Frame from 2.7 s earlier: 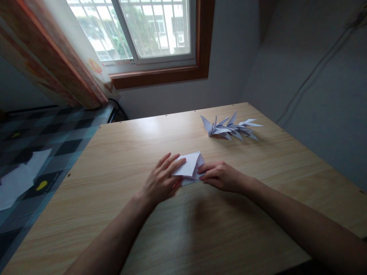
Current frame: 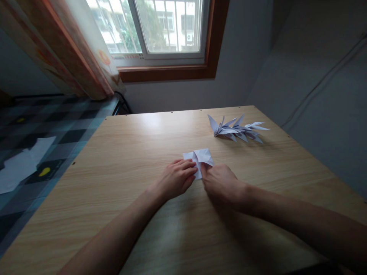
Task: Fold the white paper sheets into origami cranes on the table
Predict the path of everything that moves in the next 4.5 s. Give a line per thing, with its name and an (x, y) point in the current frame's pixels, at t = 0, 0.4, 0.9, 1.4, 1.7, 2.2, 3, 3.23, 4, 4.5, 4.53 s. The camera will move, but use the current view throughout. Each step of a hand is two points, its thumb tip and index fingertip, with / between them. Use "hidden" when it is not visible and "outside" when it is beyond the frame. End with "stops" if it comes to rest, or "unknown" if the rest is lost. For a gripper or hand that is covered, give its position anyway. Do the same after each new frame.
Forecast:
partly folded white origami paper: (198, 161) (198, 163) (200, 163) (198, 163) (200, 162) (199, 162) (193, 179) (193, 176) (194, 175) (200, 173) (200, 173)
left hand: (194, 176)/(199, 173) (193, 176)/(198, 174) (193, 176)/(196, 174) (192, 176)/(199, 173) (193, 176)/(199, 173) (193, 176)/(199, 173) (185, 163)/(185, 163) (184, 163)/(186, 154) (190, 175)/(193, 178) (193, 179)/(193, 177) (193, 179)/(193, 178)
right hand: (208, 178)/(203, 171) (210, 174)/(204, 167) (211, 166)/(210, 168) (209, 167)/(207, 163) (205, 164)/(207, 147) (206, 158)/(201, 151) (197, 167)/(194, 160) (200, 165)/(195, 161) (194, 187)/(190, 165) (210, 224)/(198, 196) (211, 222)/(199, 198)

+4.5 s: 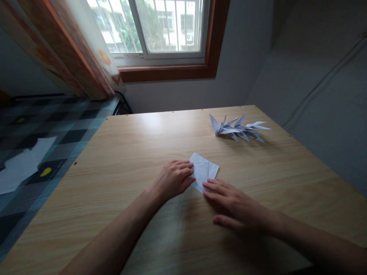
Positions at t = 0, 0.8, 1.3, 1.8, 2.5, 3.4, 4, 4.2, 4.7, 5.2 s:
partly folded white origami paper: (202, 172) (197, 169) (201, 158) (199, 163) (198, 165) (198, 162) (198, 162) (198, 162) (200, 167) (198, 167)
left hand: (195, 179)/(194, 177) (196, 178)/(191, 168) (193, 173)/(189, 163) (198, 185)/(194, 161) (196, 183)/(193, 158) (191, 169)/(187, 173) (194, 175)/(198, 174) (196, 177)/(198, 174) (193, 174)/(192, 165) (192, 181)/(192, 161)
right hand: (214, 221)/(201, 197) (198, 170)/(198, 163) (202, 166)/(200, 162) (204, 195)/(200, 170) (200, 180)/(198, 154) (207, 173)/(209, 178) (210, 179)/(199, 177) (218, 184)/(206, 181) (203, 207)/(192, 204) (219, 167)/(206, 160)

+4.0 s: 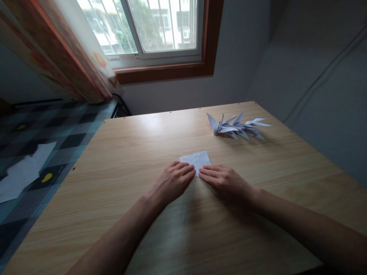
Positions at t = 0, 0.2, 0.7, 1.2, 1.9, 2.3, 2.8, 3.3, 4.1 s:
partly folded white origami paper: (196, 163) (197, 163) (198, 169) (197, 168) (194, 168) (194, 167) (193, 168) (196, 169) (195, 173)
left hand: (193, 177)/(197, 175) (195, 179)/(197, 175) (192, 175)/(190, 166) (191, 183)/(190, 162) (192, 183)/(191, 162) (193, 186)/(191, 163) (193, 189)/(191, 162) (195, 191)/(190, 156) (192, 188)/(183, 178)
right hand: (209, 180)/(198, 178) (217, 185)/(205, 183) (203, 209)/(191, 206) (218, 167)/(204, 161) (200, 164)/(194, 159) (200, 183)/(192, 180) (210, 172)/(198, 168) (205, 180)/(200, 168) (210, 182)/(206, 174)

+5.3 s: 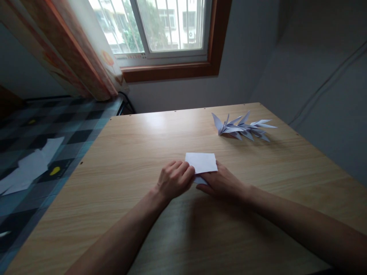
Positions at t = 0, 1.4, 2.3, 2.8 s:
left hand: (195, 172)/(188, 178) (197, 177)/(193, 178) (192, 161)/(188, 168) (203, 180)/(205, 170)
right hand: (197, 186)/(194, 173) (213, 186)/(213, 185) (211, 193)/(198, 186) (203, 184)/(199, 176)

